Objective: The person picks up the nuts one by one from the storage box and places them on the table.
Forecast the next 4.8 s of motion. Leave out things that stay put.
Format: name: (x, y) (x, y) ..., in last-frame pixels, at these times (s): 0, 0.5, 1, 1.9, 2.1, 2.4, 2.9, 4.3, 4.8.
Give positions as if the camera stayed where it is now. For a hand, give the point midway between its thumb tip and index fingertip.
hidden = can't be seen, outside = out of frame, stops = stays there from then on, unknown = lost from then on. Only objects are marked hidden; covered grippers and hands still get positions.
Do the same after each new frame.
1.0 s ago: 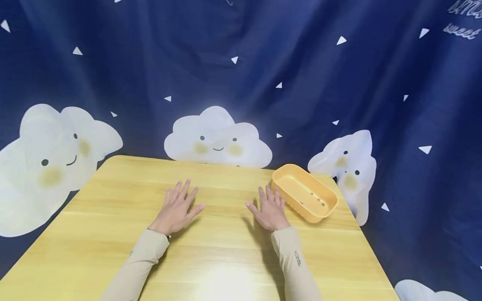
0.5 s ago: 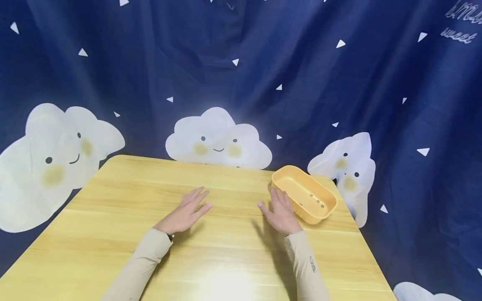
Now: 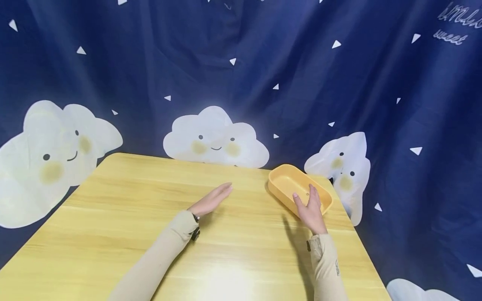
orange plastic storage box: (299, 191) (299, 191) (300, 193) (298, 193) (295, 193) (291, 194) (285, 194) (266, 198) (255, 202)
small metal nut: (297, 203) (297, 203) (297, 203) (296, 203) (294, 202) (290, 204) (285, 204) (268, 209) (260, 212)
small metal nut: (307, 194) (307, 194) (307, 194) (306, 193) (304, 193) (299, 193) (293, 193) (272, 193) (260, 195)
left hand: (229, 186) (249, 184) (258, 181) (267, 182) (266, 183) (261, 185) (253, 180) (236, 189) (223, 195)
right hand: (303, 190) (330, 196) (330, 204) (323, 204) (321, 204) (319, 203) (322, 202) (299, 198) (288, 196)

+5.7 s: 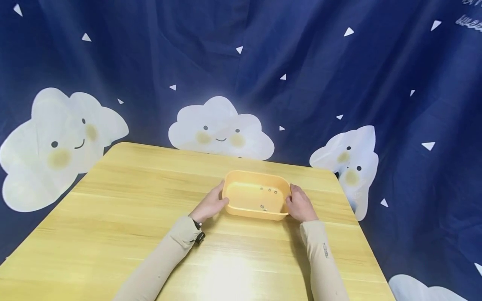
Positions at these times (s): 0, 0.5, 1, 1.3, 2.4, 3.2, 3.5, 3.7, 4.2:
left hand: (224, 190) (224, 190) (225, 190) (224, 190) (229, 184) (255, 195) (259, 201) (261, 203) (263, 207)
right hand: (289, 190) (290, 195) stops

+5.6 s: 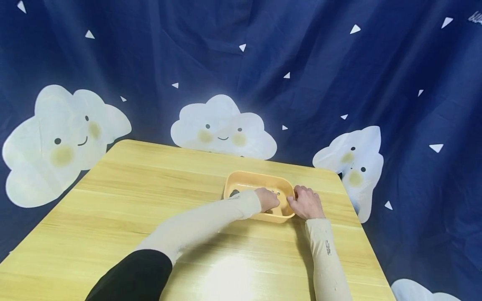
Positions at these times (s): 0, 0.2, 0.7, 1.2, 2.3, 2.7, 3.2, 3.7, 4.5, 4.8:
left hand: (270, 212) (270, 212) (267, 211) (266, 211) (263, 207) (263, 208) (259, 206) (257, 211) (240, 195) (236, 190)

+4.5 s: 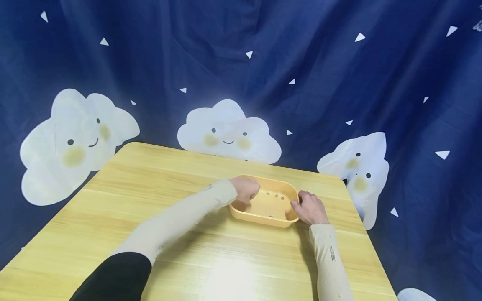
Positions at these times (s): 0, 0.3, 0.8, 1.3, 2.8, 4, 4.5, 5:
small metal nut: (251, 197) (247, 194) (234, 180) (221, 180) (216, 188) stops
left hand: (244, 198) (240, 193) (233, 182) (220, 179) (215, 190) (216, 175) (240, 179) (254, 185)

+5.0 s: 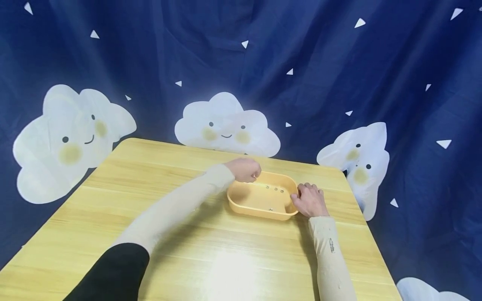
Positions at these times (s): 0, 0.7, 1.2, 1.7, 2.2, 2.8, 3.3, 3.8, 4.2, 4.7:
small metal nut: (267, 186) hidden hidden hidden hidden hidden (254, 183) (242, 176) (228, 172) (210, 173)
left hand: (253, 180) (265, 192) (266, 196) (266, 197) (265, 198) (259, 195) (246, 185) (235, 176) (222, 172) (202, 170)

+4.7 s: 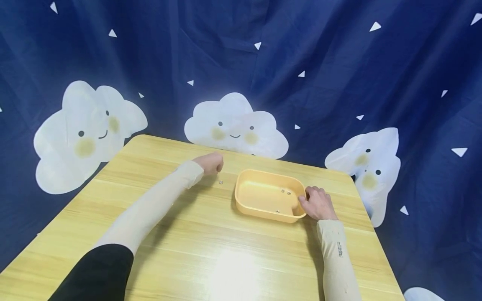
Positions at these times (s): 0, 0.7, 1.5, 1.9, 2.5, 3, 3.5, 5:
left hand: (211, 169) (216, 182) (217, 182) (214, 175) (237, 162) (259, 195) (258, 206) (274, 211)

